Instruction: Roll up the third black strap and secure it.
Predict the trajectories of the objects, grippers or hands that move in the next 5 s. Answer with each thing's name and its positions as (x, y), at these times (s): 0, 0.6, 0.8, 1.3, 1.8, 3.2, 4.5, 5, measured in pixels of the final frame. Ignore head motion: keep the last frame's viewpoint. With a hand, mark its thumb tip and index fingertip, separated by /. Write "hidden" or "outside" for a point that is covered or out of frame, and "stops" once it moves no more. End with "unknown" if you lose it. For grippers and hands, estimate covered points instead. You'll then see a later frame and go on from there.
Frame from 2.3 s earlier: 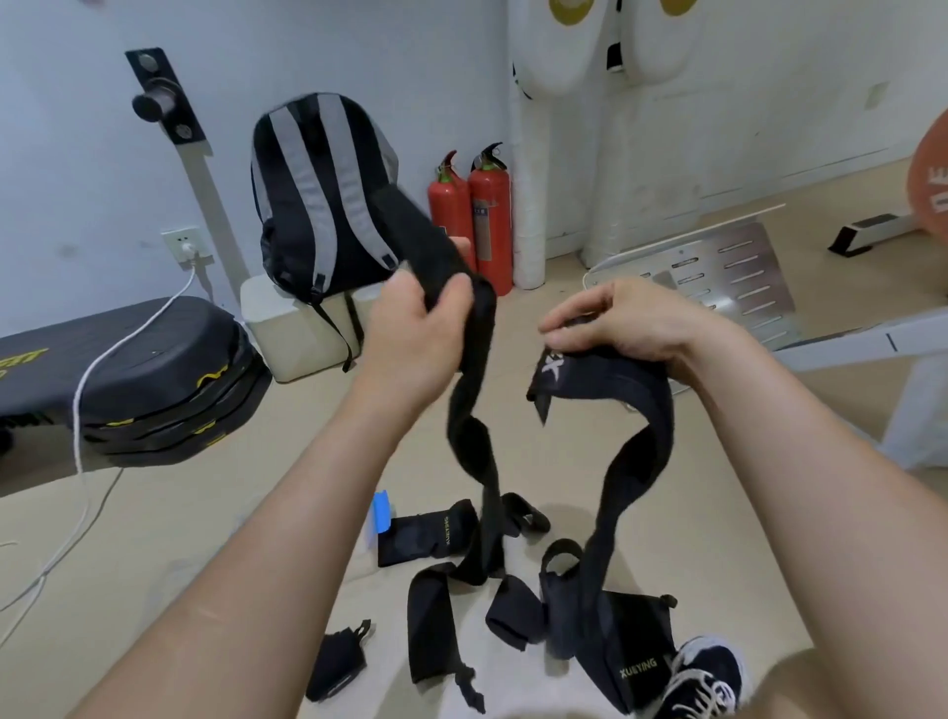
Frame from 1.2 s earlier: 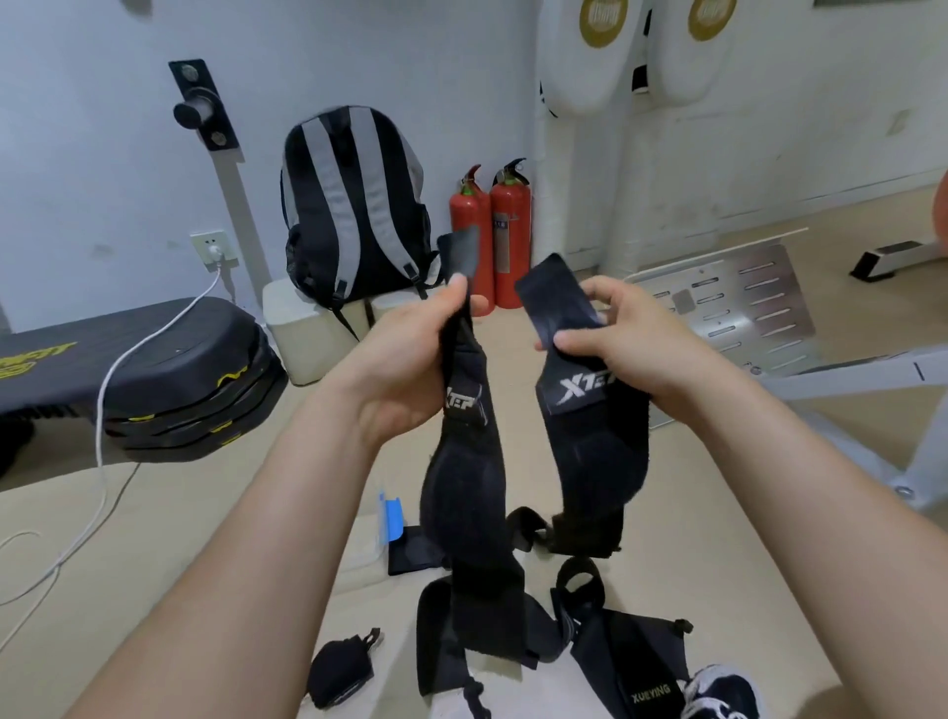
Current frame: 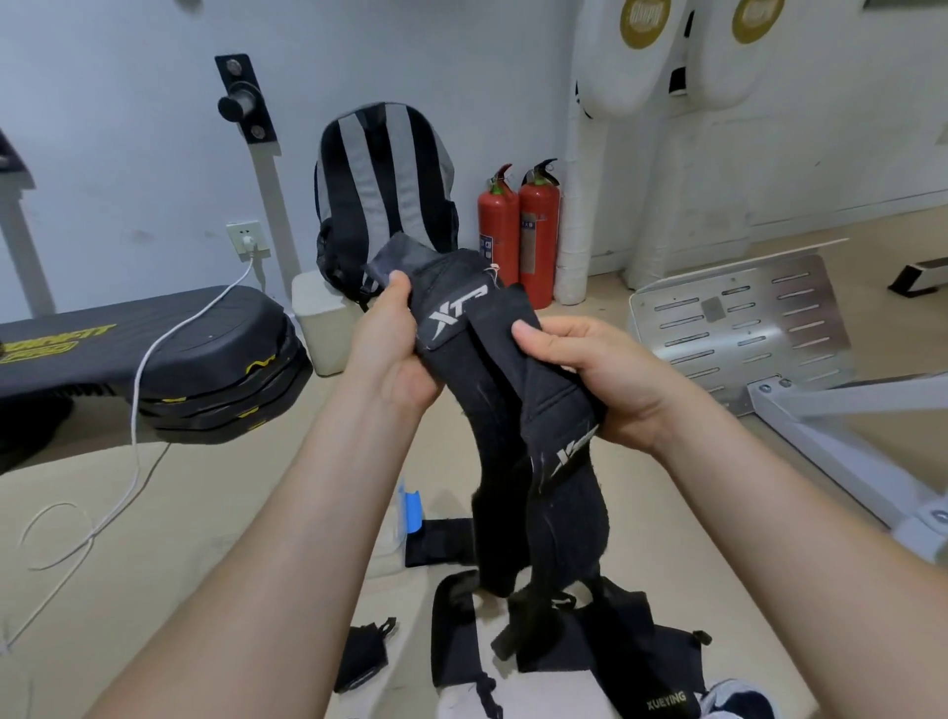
black XTEP wrist strap: (481, 378) (489, 365) (472, 367) (467, 337) (467, 323) (467, 310) (486, 324) (434, 327)
black XTEP wrist strap: (566, 482) (594, 417) (601, 451) (516, 472) (512, 451) (521, 461) (513, 461) (557, 472)
left hand: (402, 269)/(458, 280) (448, 287)/(459, 273) (401, 294)/(442, 290) (484, 359)/(491, 305) (507, 358)/(501, 296) (496, 339)/(504, 292) (505, 323)/(502, 312) (497, 353)/(496, 354)
right hand: (510, 337)/(486, 355) (598, 249)/(569, 269) (547, 316)/(535, 352) (529, 306)/(507, 309) (515, 311)/(519, 307) (503, 308)/(550, 302) (507, 331)/(495, 322) (497, 341)/(503, 310)

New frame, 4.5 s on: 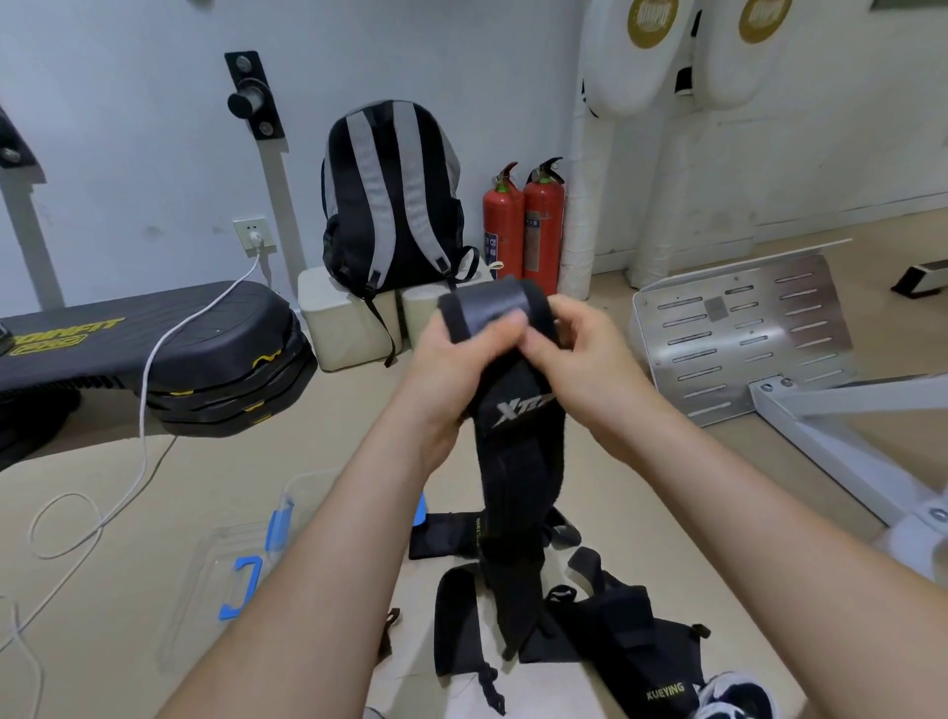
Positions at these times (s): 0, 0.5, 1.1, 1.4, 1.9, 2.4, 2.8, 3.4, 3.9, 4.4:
black XTEP wrist strap: (496, 319) (445, 321) (565, 475) (558, 481) (525, 449) (523, 497) (496, 430) (498, 441) (499, 392) (430, 383)
black XTEP wrist strap: (521, 452) (564, 463) (502, 334) (453, 371) hidden hidden hidden (529, 486) (536, 456) (496, 430)
left hand: (516, 317)/(512, 307) (507, 347)/(505, 348) (485, 318)/(468, 298) (443, 321)/(440, 345) (525, 370)/(516, 351) (502, 361)/(505, 359) (486, 376)/(489, 376) (500, 394)/(478, 373) (438, 506)/(455, 459) (387, 445)/(366, 432)
right hand: (517, 326)/(505, 317) (507, 335)/(513, 305) (556, 438)/(552, 420) (532, 449)/(521, 434) (526, 311)/(499, 334) (501, 336)/(502, 352) (494, 362)/(498, 340) (498, 352)/(513, 328) (551, 345)/(538, 313) (451, 333)/(484, 281)

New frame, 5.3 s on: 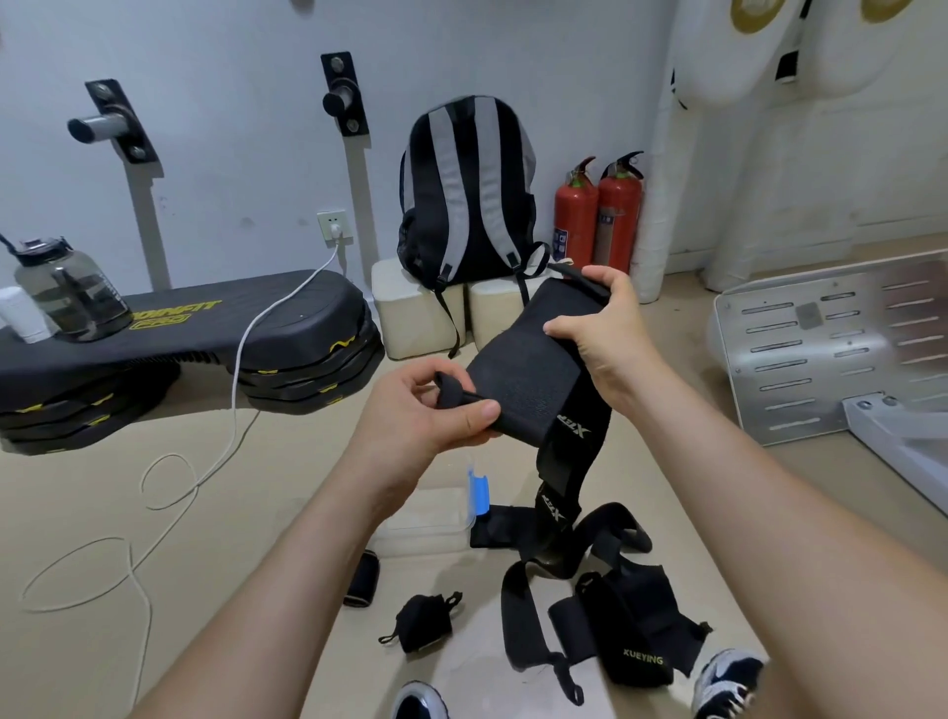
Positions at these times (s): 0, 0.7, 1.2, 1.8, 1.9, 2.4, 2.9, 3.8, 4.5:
black XTEP wrist strap: (530, 363) (516, 318) (519, 319) (525, 320) (523, 319) (515, 325) (517, 325) (538, 332) (548, 337)
black XTEP wrist strap: (575, 430) (548, 434) (559, 430) (575, 427) (578, 431) (569, 443) (556, 437) (572, 446) (573, 440)
left hand: (494, 415)/(476, 400) (494, 403)/(494, 372) (511, 376)/(489, 350) (430, 341)/(428, 358) (450, 345)/(441, 334) (492, 369)/(495, 346) (485, 374)/(464, 358) (510, 363)/(499, 362) (529, 348)/(518, 367)
right hand: (540, 326)/(576, 271) (497, 355)/(540, 249) (502, 388)/(529, 267) (525, 350)/(563, 263) (520, 354)/(561, 263) (518, 355)/(546, 290) (513, 362)/(546, 265) (522, 382)/(551, 281) (547, 364)/(564, 287)

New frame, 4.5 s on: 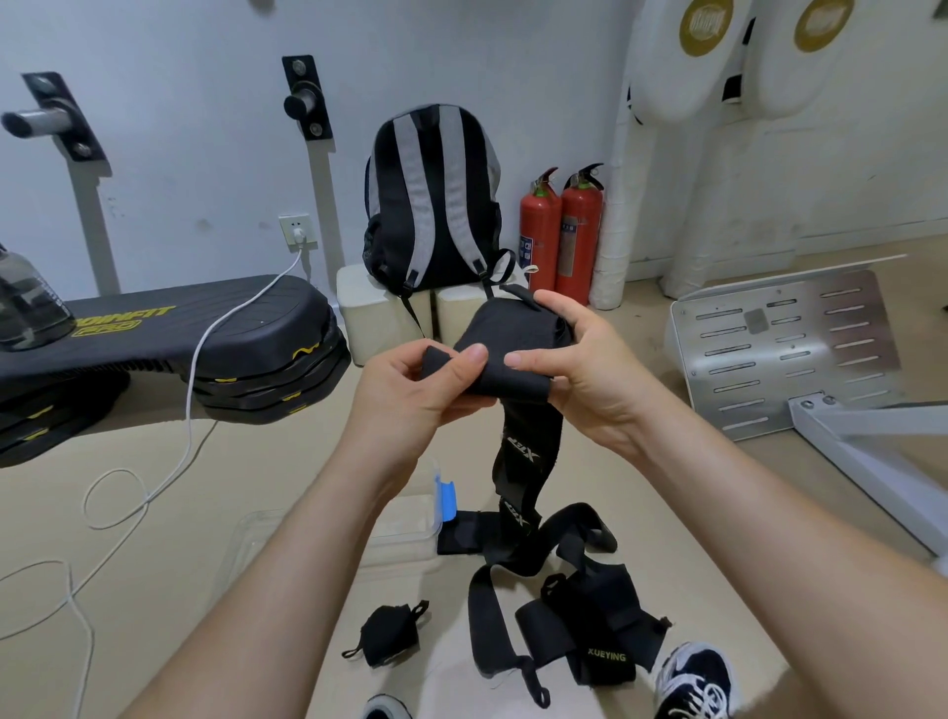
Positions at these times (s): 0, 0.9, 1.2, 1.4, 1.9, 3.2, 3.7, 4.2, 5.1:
black XTEP wrist strap: (504, 341) (484, 356) (480, 367) (476, 370) (469, 368) (472, 368) (470, 379) (475, 375) (487, 398)
black XTEP wrist strap: (530, 442) (517, 452) (519, 462) (511, 461) (519, 453) (509, 456) (499, 465) (506, 452) (495, 460)
left hand: (484, 351)/(474, 370) (469, 367)/(420, 368) (467, 368)/(420, 373) (438, 357)/(413, 379) (450, 421)/(447, 323) (457, 377)/(427, 354) (462, 383)/(427, 355) (467, 401)/(460, 366) (487, 386)/(459, 374)
right hand: (503, 367)/(521, 292) (482, 388)/(490, 311) (476, 400)/(484, 328) (480, 396)/(489, 322) (488, 378)/(498, 323) (472, 396)/(489, 326) (481, 408)/(477, 341) (499, 380)/(495, 338) (513, 385)/(494, 373)

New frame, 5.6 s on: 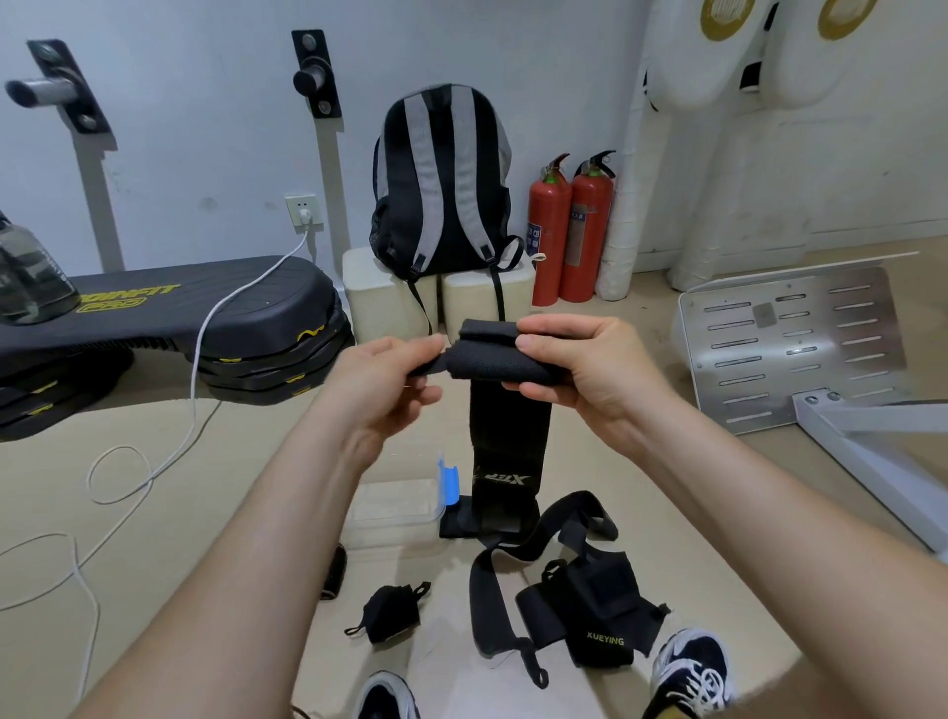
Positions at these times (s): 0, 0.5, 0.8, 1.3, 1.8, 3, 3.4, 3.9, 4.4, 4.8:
black XTEP wrist strap: (496, 363) (501, 356) (503, 351) (511, 366) (505, 373) (534, 423) (545, 464) (513, 404) (508, 380) (505, 412)
black XTEP wrist strap: (508, 430) (505, 427) (497, 428) (514, 437) (513, 440) (587, 403) (603, 407) (503, 302) (498, 291) (495, 301)
left hand: (445, 337)/(425, 354) (486, 371)/(485, 331) (468, 347)/(477, 338) (487, 339)/(463, 331) (481, 338)/(475, 341) (539, 367)/(540, 322) (566, 412)/(566, 308) (493, 312)/(478, 281) (488, 297)/(466, 271) (482, 310)/(466, 273)
right hand: (516, 344)/(513, 329) (520, 335)/(514, 326) (527, 323)/(510, 324) (524, 358)/(515, 340) (532, 368)/(520, 353) (531, 372)/(525, 295) (535, 387)/(526, 288) (543, 325)/(565, 281) (512, 327)/(529, 335) (501, 331)/(522, 314)

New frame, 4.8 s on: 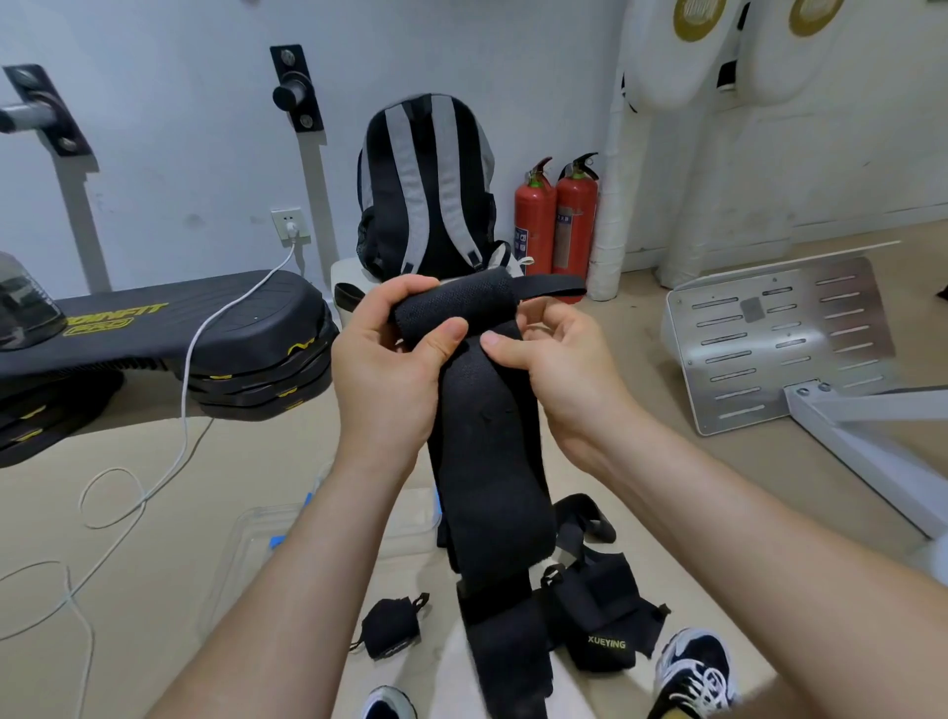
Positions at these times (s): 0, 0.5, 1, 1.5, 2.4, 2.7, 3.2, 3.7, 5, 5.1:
black XTEP wrist strap: (486, 422) (497, 417) (499, 433) (505, 430) (505, 456) (503, 439) (532, 453) (516, 443) (493, 412) (488, 409)
black XTEP wrist strap: (471, 311) (485, 335) (499, 343) (497, 358) (505, 385) (505, 369) (512, 373) (517, 366) (509, 324) (510, 317)
left hand: (458, 321)/(440, 285) (474, 331)/(470, 310) (491, 366)/(494, 361) (493, 367)/(482, 338) (498, 406)/(507, 333) (489, 390)/(490, 357) (492, 419)/(502, 384) (496, 369)/(512, 366) (494, 355)/(493, 371) (489, 348)/(478, 356)
right hand: (479, 341)/(500, 323) (500, 337)/(499, 312) (506, 350)/(491, 330) (506, 374)/(493, 331) (505, 373)/(505, 404) (509, 368)/(510, 388) (492, 397)/(505, 379) (495, 415)/(525, 383) (515, 327)/(524, 341) (510, 329)/(524, 341)

